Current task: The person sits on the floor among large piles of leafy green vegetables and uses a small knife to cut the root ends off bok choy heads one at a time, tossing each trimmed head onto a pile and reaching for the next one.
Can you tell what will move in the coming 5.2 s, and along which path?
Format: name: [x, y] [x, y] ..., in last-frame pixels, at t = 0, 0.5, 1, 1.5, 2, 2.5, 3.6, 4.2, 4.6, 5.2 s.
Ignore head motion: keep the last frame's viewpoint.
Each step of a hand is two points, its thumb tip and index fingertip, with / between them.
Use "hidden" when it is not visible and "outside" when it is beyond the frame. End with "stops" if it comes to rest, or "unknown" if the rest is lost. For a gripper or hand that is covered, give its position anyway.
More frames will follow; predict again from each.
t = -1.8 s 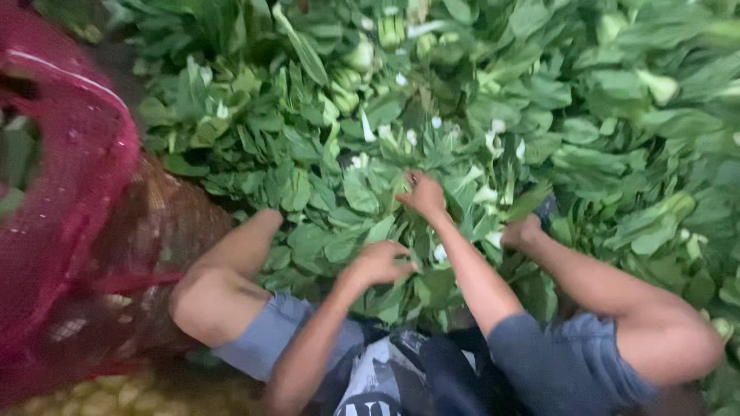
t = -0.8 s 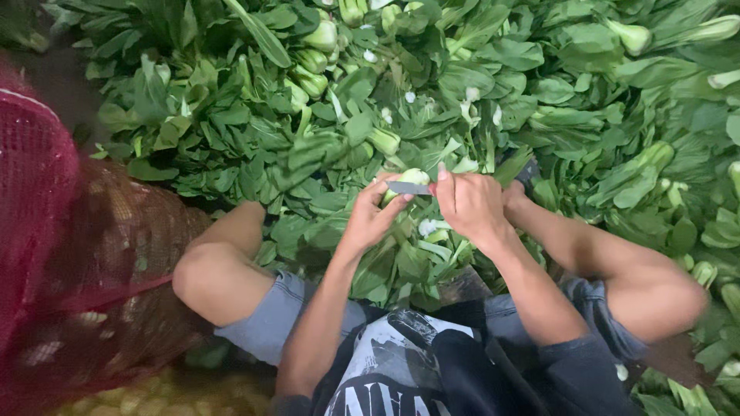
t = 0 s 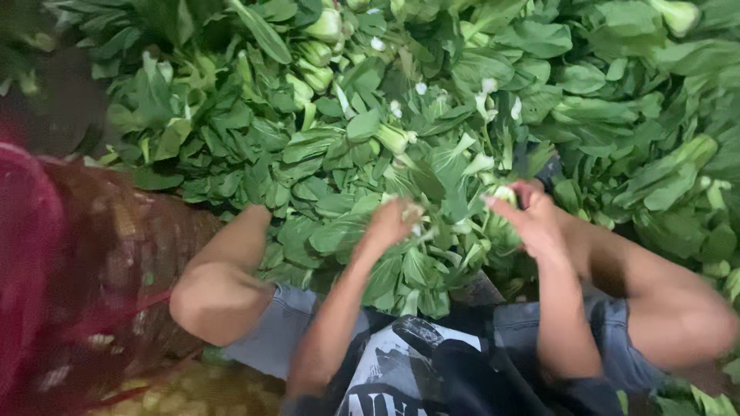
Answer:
small knife with red handle: [521, 179] [538, 181] [514, 187] [457, 187] [492, 149] [636, 137] outside [442, 196] [494, 137] [461, 155]
medium bok choy head: [390, 139] [409, 121] [410, 161] [425, 192] [455, 172] [559, 171] hidden hidden hidden hidden
long-leaved bok choy head: hidden hidden hidden hidden hidden hidden [356, 134] [422, 177] [426, 168] [433, 203]
left hand: [417, 206]/[411, 196] [408, 140]/[409, 107] [436, 164]/[413, 124] [461, 208]/[444, 164] [444, 158]/[444, 153] [409, 131]/[394, 131] [374, 168]/[360, 131] [446, 217]/[426, 167] [436, 191]/[424, 151] [427, 194]/[432, 182]
right hand: [486, 199]/[494, 191] [525, 189]/[509, 190] [526, 191]/[510, 202] [487, 161]/[485, 180] [486, 172]/[481, 164] [581, 194]/[586, 149] outside [474, 177]/[468, 194] [482, 156]/[477, 149] [453, 213]/[441, 178]

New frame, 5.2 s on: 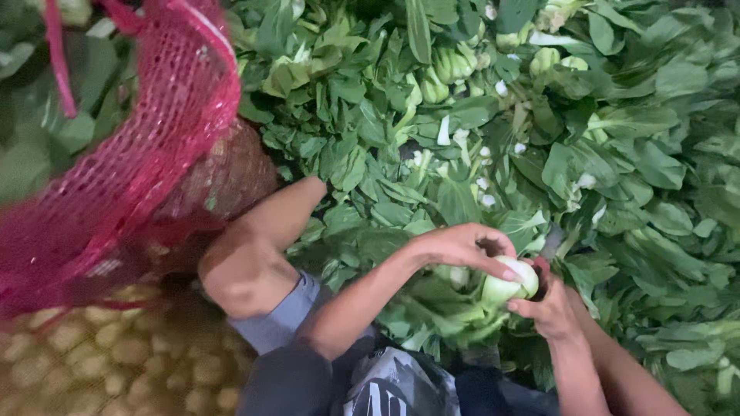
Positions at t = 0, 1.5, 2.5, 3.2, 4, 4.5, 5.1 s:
small knife with red handle: [547, 257] outside outside [525, 288] [509, 279] [500, 274] hidden
long-leaved bok choy head: [501, 287] [698, 303] [683, 344] [520, 313] [572, 297] [467, 321] [546, 352]
large plump bok choy head: hidden hidden [427, 220] [449, 229] [491, 302] [450, 312] [521, 311]
bunch of bok choy heads: hidden [338, 51] [345, 155] [363, 161] stops
left hand: [510, 283]/[513, 270] [336, 93]/[347, 75] [387, 172]/[388, 167] [446, 259]/[449, 203] [479, 336]/[500, 281] [457, 278]/[472, 264] [471, 294]/[468, 295]
right hand: [513, 305]/[512, 263] [730, 325]/[713, 293] [734, 378]/[695, 315] [503, 326]/[542, 299] [544, 312]/[578, 289] [464, 339]/[460, 292] [546, 314]/[533, 290]

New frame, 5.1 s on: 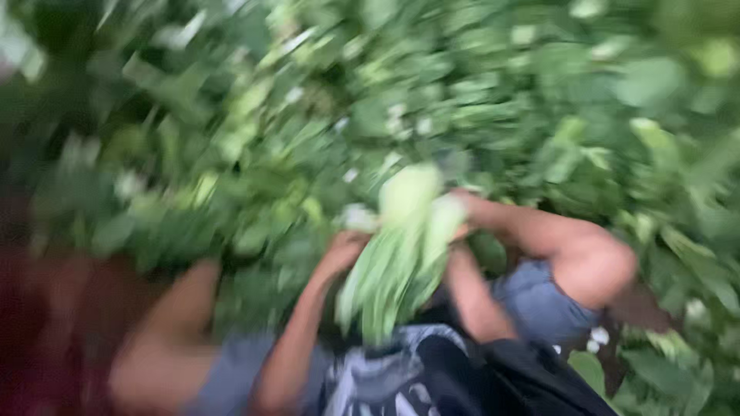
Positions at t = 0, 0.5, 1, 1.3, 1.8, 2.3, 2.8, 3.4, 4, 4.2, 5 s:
small knife with red handle: hidden hidden [497, 112] [412, 179] [418, 174] [436, 141] [438, 142] [455, 121] [375, 195] [366, 206] [388, 174]
slender bok choy head: hidden hidden [330, 158] [374, 172] [388, 216] [421, 179] [376, 196] [443, 157] [392, 208] [387, 217] [394, 214]
round-based bok choy head: hidden hidden hidden [282, 195] [282, 195] [282, 195] [282, 195] [287, 194] [334, 192] [345, 191] [350, 227]
left hand: [369, 235]/[372, 238] [327, 170]/[327, 155] [331, 177]/[326, 163] [360, 193]/[368, 169] [365, 213]/[386, 208] [395, 211]/[392, 228] [384, 196]/[392, 196] [305, 195]/[268, 182] [363, 213]/[325, 172] [372, 213]/[338, 175] [331, 212]/[344, 191]
right hand: [416, 206]/[403, 197] [480, 148]/[468, 148] [493, 137]/[483, 138] [427, 168]/[428, 172] [439, 162]/[441, 187] [425, 186]/[424, 164] [425, 175]/[428, 152] [440, 167]/[439, 150] [389, 221]/[391, 194] [383, 226]/[384, 199] [386, 230]/[379, 199]

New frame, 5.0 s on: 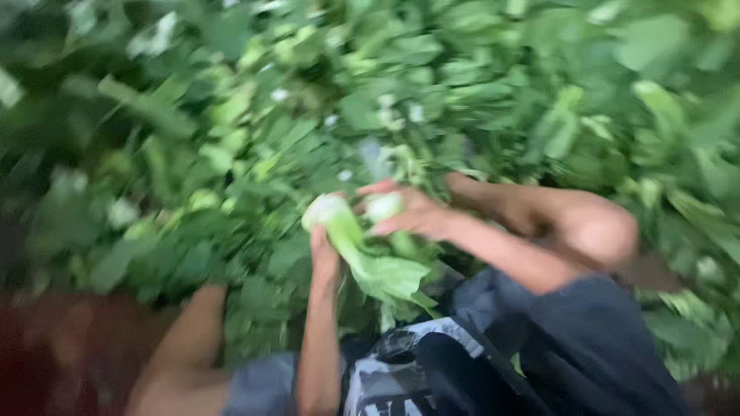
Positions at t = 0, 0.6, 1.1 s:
round-based bok choy head: [343, 231] [477, 192] [579, 162]
left hand: [322, 219]/[332, 195] [287, 190]/[299, 187] [283, 155]/[286, 180]
right hand: [380, 228]/[368, 197] [511, 88]/[499, 85] [431, 168]/[418, 175]

